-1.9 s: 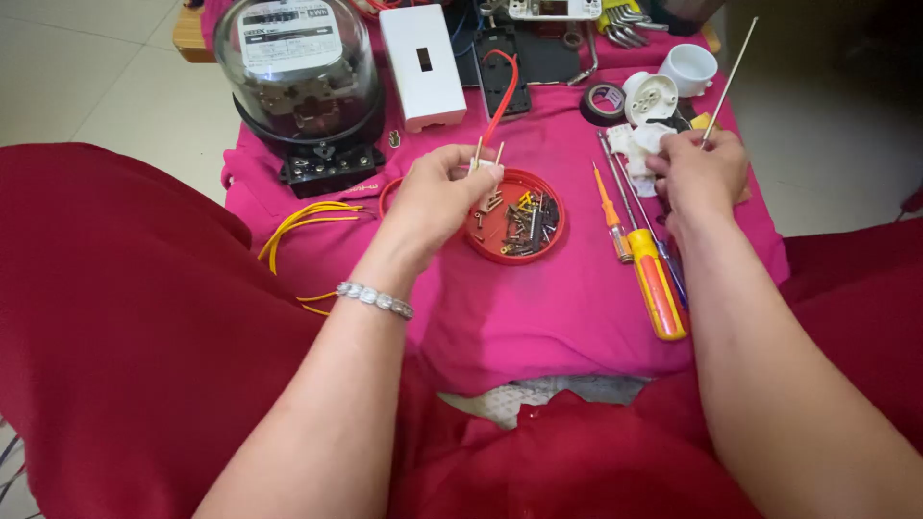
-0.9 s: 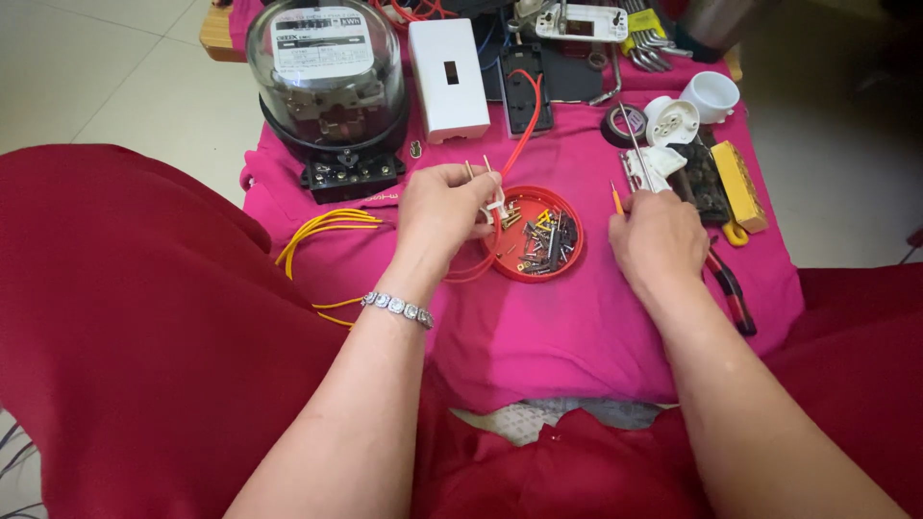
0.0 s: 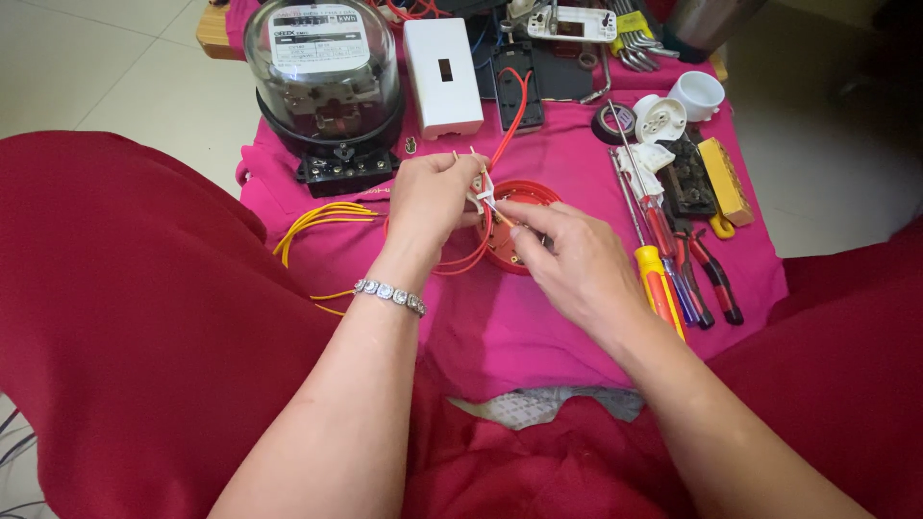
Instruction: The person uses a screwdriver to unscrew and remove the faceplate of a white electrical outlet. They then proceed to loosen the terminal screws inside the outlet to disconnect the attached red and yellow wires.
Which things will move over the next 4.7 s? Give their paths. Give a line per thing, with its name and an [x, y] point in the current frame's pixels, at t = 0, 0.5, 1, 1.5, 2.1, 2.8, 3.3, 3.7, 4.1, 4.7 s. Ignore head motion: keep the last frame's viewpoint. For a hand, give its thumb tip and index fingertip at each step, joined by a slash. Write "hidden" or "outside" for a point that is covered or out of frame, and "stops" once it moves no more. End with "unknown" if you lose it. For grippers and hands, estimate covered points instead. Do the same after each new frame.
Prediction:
small orange tester screwdriver: [516, 228] [518, 228] [511, 224] [515, 223] [529, 203] [549, 209] [590, 187] [716, 181] [644, 178] [587, 226]
white plug housing: [480, 193] [485, 199] [487, 195] [495, 204] [485, 194] [498, 185] [551, 174] [676, 176] [675, 179] [674, 183]
red twin wire: [487, 173] [495, 173] [492, 182] [495, 182] [488, 185] [502, 198] [491, 189] [485, 197] stops
brass plug pin: [475, 156] [487, 152] [475, 164] [480, 165] [465, 161] [484, 154] [485, 153] [484, 157] [484, 149] [494, 158]
left hand: [475, 159]/[479, 166] [496, 165]/[500, 182] [475, 170]/[477, 178] [479, 177]/[484, 186] [472, 167]/[469, 170] [489, 155]/[494, 151] [487, 155]/[497, 152] [496, 172]/[497, 157] [491, 166]/[489, 145] [494, 175]/[491, 164]
right hand: [520, 238]/[502, 211] [522, 236]/[497, 193] [519, 240]/[489, 202] [524, 240]/[494, 201] [539, 210]/[510, 182] [519, 201]/[514, 202] [561, 186]/[561, 194] [699, 180]/[707, 199] [632, 194]/[631, 184] [640, 213]/[644, 211]

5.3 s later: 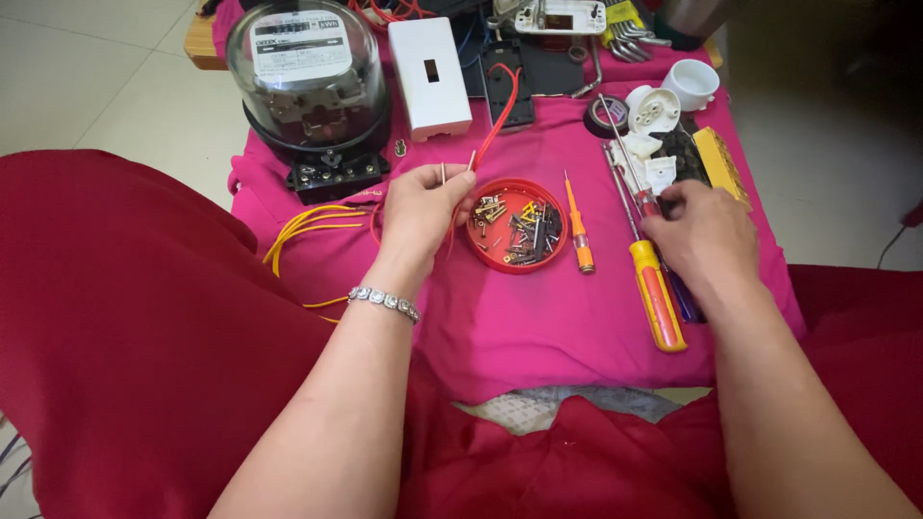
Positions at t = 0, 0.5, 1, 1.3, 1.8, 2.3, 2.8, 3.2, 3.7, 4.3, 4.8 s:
long red-handled screwdriver: [636, 180] [636, 180] [654, 185] [691, 182] [649, 251] [667, 247] [715, 269] [669, 254] [675, 265] [666, 258] [716, 250]
red twin wire: [460, 199] [465, 192] [462, 197] [463, 193] [464, 183] [468, 176] stops
brass plug pin: [472, 161] [484, 157] [474, 151] [459, 128] [459, 142] [464, 145] [472, 145] [471, 153] [466, 143] [457, 141] [454, 140]
left hand: [467, 178]/[471, 177] [473, 172]/[475, 169] [465, 165]/[472, 163] [447, 143]/[461, 146] [451, 154]/[460, 156] [456, 154]/[466, 156] [465, 154]/[472, 156] [465, 163]/[467, 166] [463, 156]/[464, 158] [455, 154]/[456, 156] [452, 147]/[458, 148]
right hand: [645, 228]/[664, 202] [623, 212]/[627, 206] [656, 204]/[665, 206] [704, 185]/[694, 194] [627, 249]/[611, 240] [614, 250]/[600, 244] [617, 249]/[596, 268] [610, 264]/[604, 244] [608, 252]/[595, 267] [590, 262]/[580, 247] [608, 245]/[584, 227]

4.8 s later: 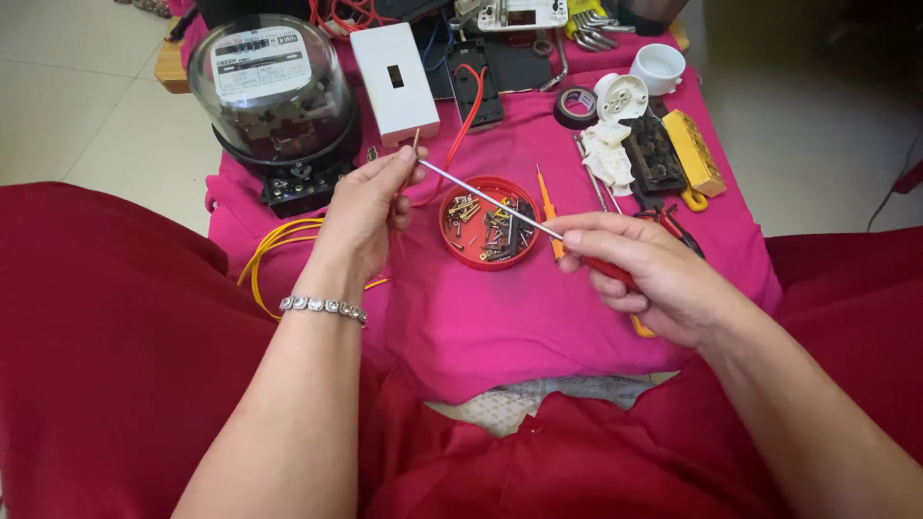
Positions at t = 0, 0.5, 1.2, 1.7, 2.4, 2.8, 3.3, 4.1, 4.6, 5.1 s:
long red-handled screwdriver: [547, 231] [546, 236] [548, 234] [545, 228] [534, 221] [535, 217] [535, 220] [533, 221] [531, 227] [565, 213]
brass plug pin: [415, 143] [422, 148] [424, 149] [430, 153] [434, 149] [435, 147] [439, 147] [442, 146] [447, 148] [468, 193]
left hand: [413, 150]/[421, 150] [420, 152]/[428, 158] [420, 155]/[428, 156] [425, 159]/[434, 159] [427, 159]/[436, 156] [430, 159]/[437, 157] [432, 156]/[440, 160] [434, 156]/[444, 159] [437, 160]/[446, 160] [462, 203]/[463, 199]
right hand: [569, 235]/[548, 219] [560, 253]/[550, 225] [557, 265]/[548, 249] [553, 250]/[554, 250] [544, 224]/[539, 242] [543, 227]/[540, 233] [538, 235]/[534, 237] [539, 227]/[537, 239] [533, 221]/[523, 237] [562, 212]/[563, 233]

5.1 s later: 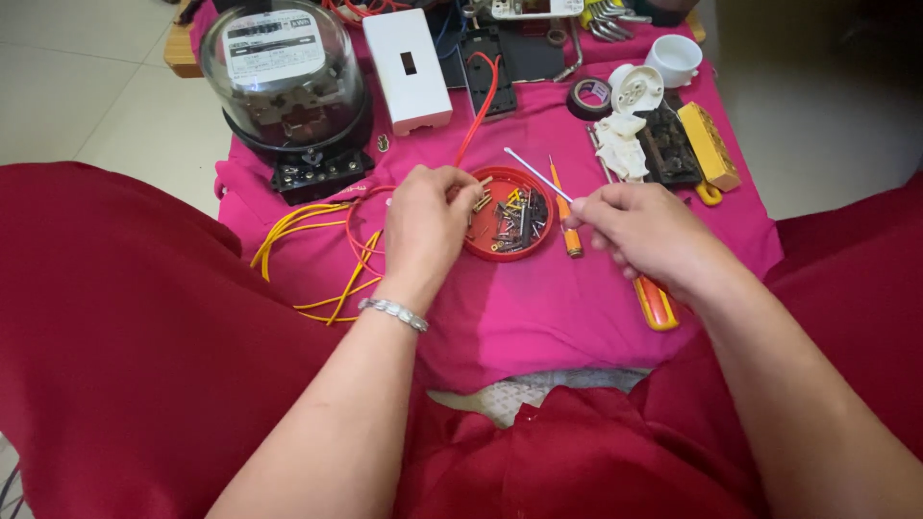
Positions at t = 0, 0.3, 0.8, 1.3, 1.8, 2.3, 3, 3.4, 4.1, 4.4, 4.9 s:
long red-handled screwdriver: [580, 208] [566, 215] [573, 219] [546, 217] [546, 213] [576, 199] [553, 214] [546, 220] [564, 204] [573, 194] [559, 210]
red twin wire: [456, 166] [456, 166] [444, 152] [450, 163] [445, 165] [453, 146] [457, 159] [458, 160] [455, 170] stops
brass plug pin: hidden hidden [458, 189] [442, 160] [438, 161] [486, 186] [521, 213] [527, 215] [527, 216] [532, 213] [441, 130]
left hand: [475, 195]/[477, 191] [473, 195]/[468, 188] [469, 208]/[469, 171] [444, 169]/[439, 160] [436, 170]/[436, 162] [480, 196]/[481, 169] [511, 221]/[511, 191] [516, 224]/[515, 192] [522, 223]/[519, 194] [521, 226]/[515, 212] [436, 146]/[438, 152]
right hand: [577, 206]/[577, 227] [569, 216]/[567, 238] [568, 232]/[562, 211] [544, 225]/[534, 210] [545, 221]/[532, 206] [547, 203]/[542, 205] [529, 225]/[529, 235] [523, 233]/[522, 239] [539, 217]/[535, 217] [550, 211]/[544, 210] [548, 230]/[536, 194]

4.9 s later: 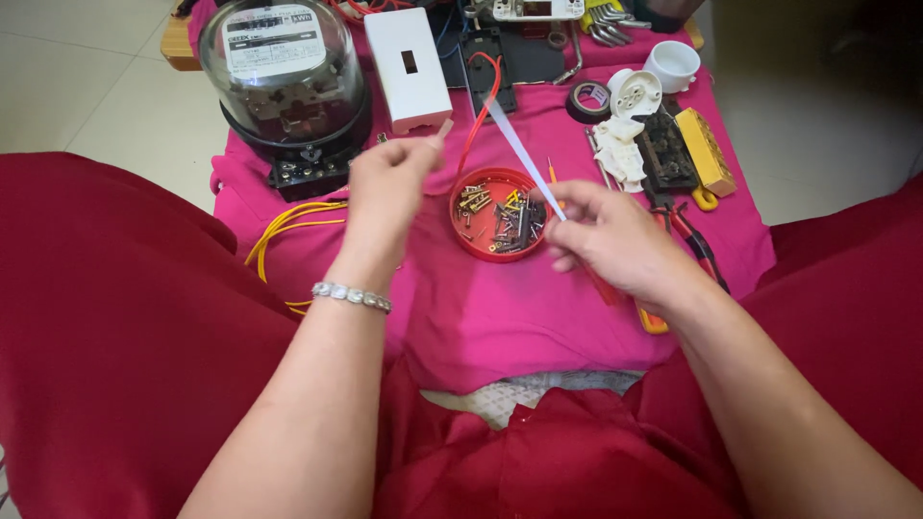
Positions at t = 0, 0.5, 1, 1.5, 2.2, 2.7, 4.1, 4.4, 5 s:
long red-handled screwdriver: [560, 213] [545, 212] [538, 219] [543, 223] [543, 231] [550, 227] [543, 227] [546, 227] [549, 223]
brass plug pin: [444, 130] [414, 121] [409, 119] [415, 116] [425, 126] [437, 134] [455, 133] [459, 137] [461, 139]
left hand: [438, 146]/[441, 152] [406, 128]/[417, 134] [401, 124]/[412, 137] [406, 120]/[417, 129] [418, 135]/[424, 144] [431, 144]/[436, 155] [443, 144]/[450, 152] stops
right hand: [549, 233]/[538, 196] [551, 207]/[532, 191] [550, 239]/[532, 206] [560, 208]/[528, 200] [549, 246]/[534, 210] [561, 234]/[548, 251] [550, 230]/[537, 229] [545, 238]/[552, 237] [550, 233]/[548, 229]

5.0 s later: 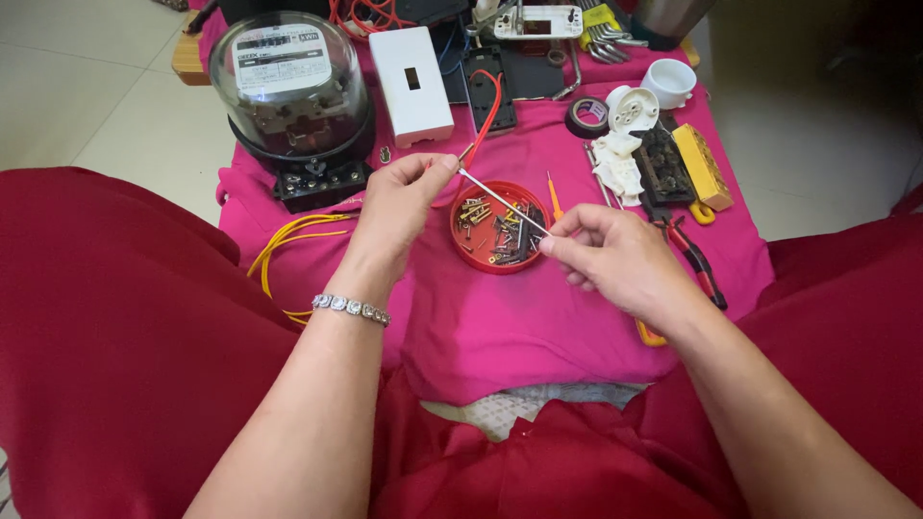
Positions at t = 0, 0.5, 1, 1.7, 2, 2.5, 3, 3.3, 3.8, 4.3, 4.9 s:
long red-handled screwdriver: [551, 236] [550, 238] [550, 241] [549, 242] [552, 241] [602, 215] [589, 233] [587, 230] [515, 225] [508, 212] [522, 212]
red twin wire: [461, 174] [464, 177] [461, 177] [459, 177] [461, 175] [467, 175] [457, 183] [455, 157] [467, 205] [463, 220] [499, 185]
brass plug pin: [464, 154] [465, 153] [469, 156] [472, 157] [461, 146] [479, 181] hidden hidden hidden hidden hidden
left hand: [453, 161]/[459, 165] [455, 160]/[459, 163] [459, 161]/[464, 165] [459, 163]/[465, 164] [450, 161]/[457, 162] [469, 186]/[468, 188] [476, 218]/[464, 214] [468, 153]/[470, 170] [354, 122]/[451, 111] [335, 105]/[395, 89] [533, 198]/[518, 178]
right hand: [553, 246]/[550, 242] [548, 235]/[545, 258] [552, 245]/[548, 252] [552, 240]/[545, 252] [543, 232]/[540, 251] [570, 199]/[563, 214] [556, 233]/[551, 236] [557, 231]/[553, 233] [487, 251]/[482, 238] [474, 213]/[464, 215] [489, 216]/[488, 219]

